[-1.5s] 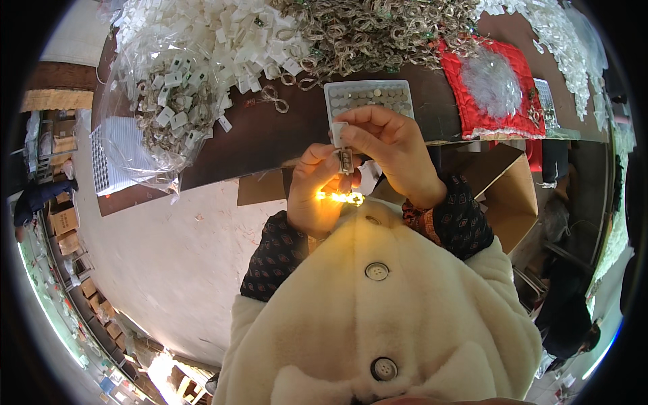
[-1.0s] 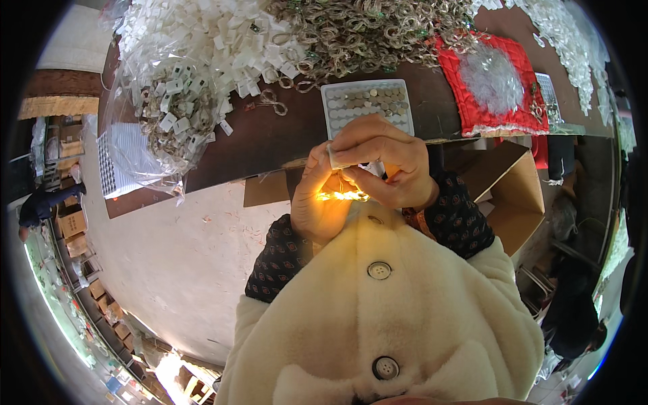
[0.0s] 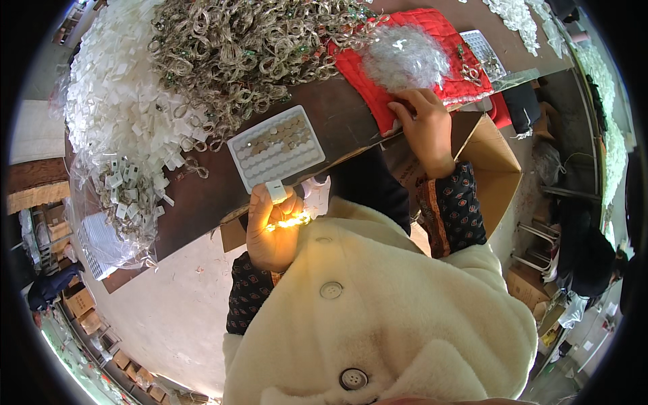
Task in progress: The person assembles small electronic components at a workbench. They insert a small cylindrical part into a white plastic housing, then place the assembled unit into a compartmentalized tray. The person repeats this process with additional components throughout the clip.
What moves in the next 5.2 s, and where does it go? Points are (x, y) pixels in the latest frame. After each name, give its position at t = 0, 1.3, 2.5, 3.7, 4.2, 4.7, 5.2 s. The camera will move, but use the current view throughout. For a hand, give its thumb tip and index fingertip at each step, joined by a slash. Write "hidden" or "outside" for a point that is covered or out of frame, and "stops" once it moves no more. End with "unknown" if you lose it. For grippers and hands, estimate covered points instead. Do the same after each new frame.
white plastic battery housing: (275, 191) (261, 216) hidden hidden hidden hidden hidden
coiled LED wire string: (290, 221) (268, 242) hidden hidden hidden hidden hidden
coiled LED wire string: (196, 168) (196, 168) (213, 222) (271, 200) (264, 214) (252, 220) (259, 225)
white plastic battery housing: hidden hidden hidden (197, 172) (231, 217) (213, 216) (221, 214)
white plastic battery housing: hidden hidden hidden (182, 198) (195, 216) (214, 238) (216, 238)
left hand: (258, 196)/(271, 194) (254, 217)/(251, 208) (198, 222)/(202, 215) (187, 185)/(185, 184) (224, 225)/(209, 216) (229, 217)/(216, 205) (237, 220)/(217, 210)
right hand: (397, 100)/(400, 92) (272, 207)/(261, 204) (215, 227)/(192, 221) (254, 189)/(246, 181) (241, 200)/(234, 193) (241, 207)/(229, 204) (241, 212)/(230, 209)

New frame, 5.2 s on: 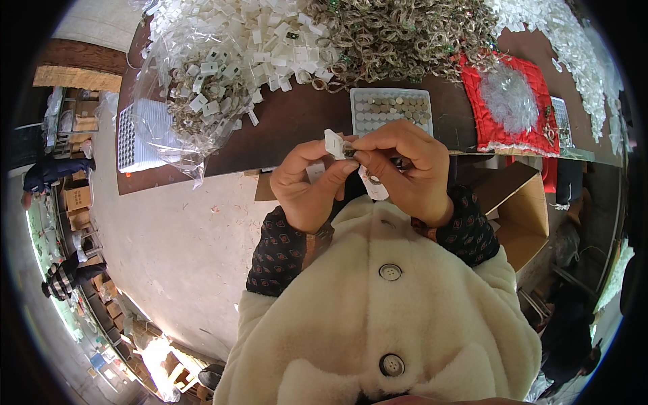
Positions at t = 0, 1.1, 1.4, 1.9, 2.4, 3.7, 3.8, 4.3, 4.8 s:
coiled LED wire string: (373, 174) (362, 178) (355, 182) (373, 171) (367, 177) (370, 182) (369, 183) (369, 178) (378, 183)
white plastic battery housing: (339, 147) (334, 139) (326, 136) (348, 139) (359, 139) (365, 138) (366, 139) (365, 139) (371, 142)
white plastic battery housing: (315, 170) (313, 166) (311, 165) (331, 160) (338, 158) (342, 158) (343, 159) (342, 159) (347, 160)
left hand: (346, 161)/(333, 142) (336, 154)/(319, 144) (327, 153)/(318, 143) (345, 151)/(343, 146) (350, 150)/(353, 143) (354, 150)/(356, 138) (356, 153)/(357, 140) stops
right hand: (364, 154)/(361, 145) (365, 153)/(362, 140) (353, 160)/(351, 143) (417, 130)/(414, 117) (410, 128)/(408, 118) (380, 148)/(376, 137) (381, 149)/(378, 138) (416, 136)/(415, 119) (388, 145)/(386, 139)

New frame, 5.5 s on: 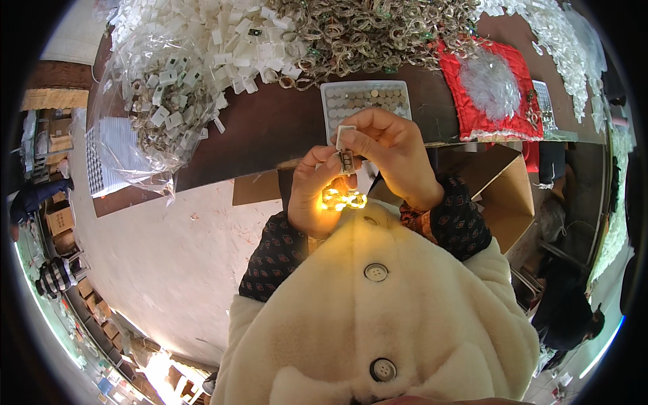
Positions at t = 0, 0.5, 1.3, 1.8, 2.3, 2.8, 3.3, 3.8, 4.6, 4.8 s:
coiled LED wire string: (342, 199) (345, 201) (352, 196) (363, 195) (359, 199) (355, 197) (341, 198) (285, 192) (287, 177) (284, 183)
white plastic battery housing: (346, 152) (335, 156) (349, 157) (363, 156) (361, 159) (351, 157) (331, 162) (267, 159) (269, 151) (271, 155)
white plastic battery housing: hidden hidden hidden hidden hidden (325, 168) (303, 174) (265, 173) (260, 126) (258, 132)
left hand: (328, 159)/(332, 151) (318, 153)/(343, 146) (334, 153)/(343, 150) (348, 155)/(357, 152) (341, 155)/(360, 151) (335, 159)/(339, 147) (319, 162)/(318, 153) (253, 154)/(269, 147) (252, 131)/(268, 117) (251, 137)/(268, 121)
right hand: (349, 140)/(338, 131) (351, 164)/(345, 157) (489, 120)/(494, 111) (487, 111)/(488, 106) (493, 105)/(492, 101) (390, 135)/(386, 128) (342, 156)/(339, 146) (296, 81)/(291, 70) (269, 56)/(268, 45) (269, 45)/(269, 34)

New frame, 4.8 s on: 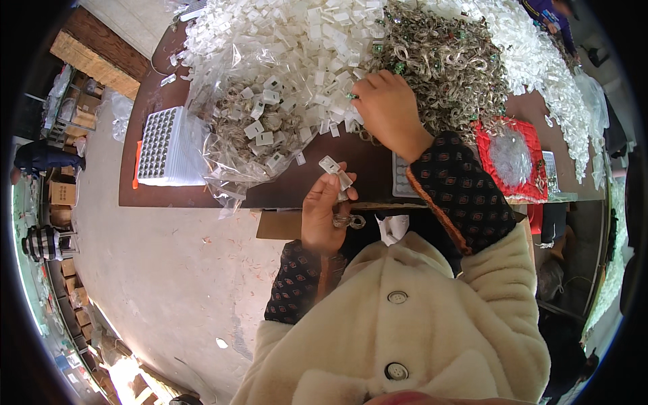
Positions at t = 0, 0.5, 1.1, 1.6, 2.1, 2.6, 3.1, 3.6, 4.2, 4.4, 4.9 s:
coiled LED wire string: (349, 221) (361, 222) (377, 231) (377, 234) (377, 237) (377, 240) (373, 244) (383, 242) (381, 235) (380, 237) (382, 243)
white plastic battery housing: (342, 194) (328, 200) (341, 217) (342, 217) (344, 218) (345, 218) (344, 217) (363, 215) hidden hidden hidden
white plastic battery housing: (335, 172) (337, 177) (352, 202) (351, 207) (344, 192) (360, 190) (357, 191) (377, 192) (376, 186) (380, 186) (390, 190)
coiled LED wire string: (366, 133) (365, 169) (381, 207) (382, 213) (382, 219) (383, 225) (384, 234) (400, 221) (396, 218) (394, 221) (395, 232)
left hand: (332, 175)/(342, 165) (341, 188)/(340, 169) (363, 215)/(355, 191) (361, 215)/(353, 197) (350, 206)/(334, 193) (361, 203)/(347, 200) (358, 205)/(349, 198) (374, 204)/(374, 199) (371, 199)/(371, 193) (375, 199)/(372, 191) (379, 204)/(378, 194)
right hand: (357, 99)/(360, 90) (379, 166)/(375, 156) (392, 206)/(391, 198) (389, 213)/(388, 205) (377, 219)/(375, 206) (383, 212)/(381, 194) (378, 214)/(382, 196) (430, 179)/(428, 170) (416, 168)/(414, 161) (410, 182)/(411, 174) (402, 206)/(398, 196)

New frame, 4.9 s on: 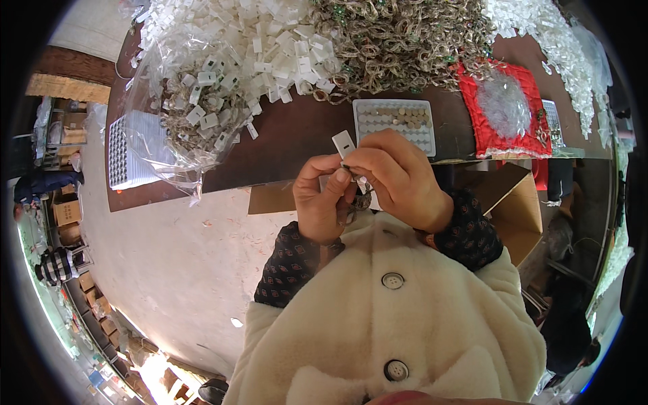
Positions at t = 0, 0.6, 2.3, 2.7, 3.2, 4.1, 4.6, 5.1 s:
coiled LED wire string: (347, 215) (337, 205) hidden (343, 218) (354, 216) (359, 217) stops
white plastic battery housing: hidden hidden hidden (339, 187) (351, 186) (362, 183) stops
white plastic battery housing: (347, 153) (335, 146) hidden (344, 166) (357, 163) (369, 163) stops
coiled LED wire string: (361, 200) (352, 188) (343, 208) (364, 201) (374, 201) (387, 197) stops
left hand: (339, 170)/(337, 159) (326, 159)/(329, 151) (310, 166)/(344, 156) (320, 156)/(349, 163) (334, 157)/(361, 165) (354, 157)/(376, 167) (353, 158)/(372, 166) (361, 167)/(374, 167)
right hand: (363, 171)/(353, 160) (378, 116)/(377, 108) (350, 183)/(344, 169) (490, 137)/(494, 132) (502, 134)/(504, 127) (497, 126)/(500, 119) (502, 111)/(502, 107) (501, 109)/(503, 104)

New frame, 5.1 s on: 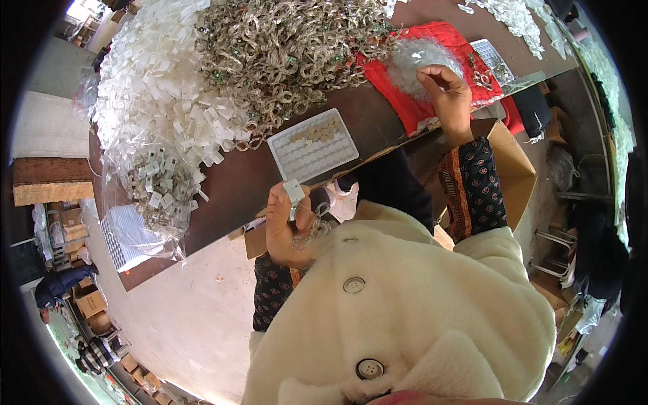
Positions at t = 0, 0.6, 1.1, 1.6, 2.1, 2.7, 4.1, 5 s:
coiled LED wire string: (303, 240) (302, 243) (306, 242) (303, 248) (294, 251) (297, 248) (300, 247) (284, 256)
white plastic battery housing: (294, 190) (293, 193) (298, 192) (292, 197) (284, 201) (288, 200) (292, 197) (275, 210)
coiled LED wire string: (321, 218) (317, 219) (321, 216) (315, 219) (303, 223) (311, 220) (314, 221) (297, 232)
left hand: (285, 197)/(300, 192) (278, 197)/(295, 192) (281, 196)/(295, 188) (280, 204)/(282, 192) (271, 207)/(272, 196) (276, 202)/(281, 194) (277, 201)/(286, 192) (265, 212)/(266, 205)
right hand: (420, 76)/(420, 70) (419, 74)/(416, 73) (408, 78)/(405, 77) (301, 188)/(295, 181) (298, 175)/(288, 175) (398, 99)/(399, 99) (332, 153)/(321, 142) (284, 201)/(277, 198)

